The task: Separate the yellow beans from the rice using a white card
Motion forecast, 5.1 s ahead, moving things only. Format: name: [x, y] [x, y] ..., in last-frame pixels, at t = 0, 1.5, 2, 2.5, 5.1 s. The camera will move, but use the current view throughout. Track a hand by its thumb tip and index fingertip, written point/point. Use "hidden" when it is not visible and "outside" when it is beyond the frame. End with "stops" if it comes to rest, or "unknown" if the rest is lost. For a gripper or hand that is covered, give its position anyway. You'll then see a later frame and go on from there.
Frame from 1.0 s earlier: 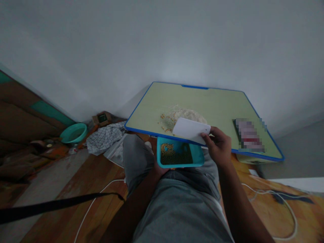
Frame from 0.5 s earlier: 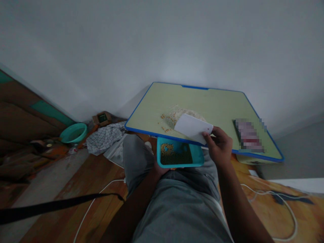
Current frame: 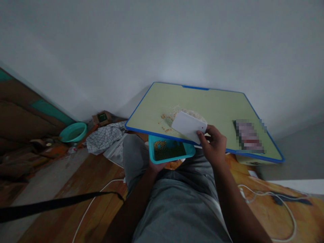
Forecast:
white card: [189, 127] [184, 128] [182, 128] stops
right hand: [197, 131]/[199, 132] [192, 132]/[192, 132] [191, 133]/[190, 132] stops

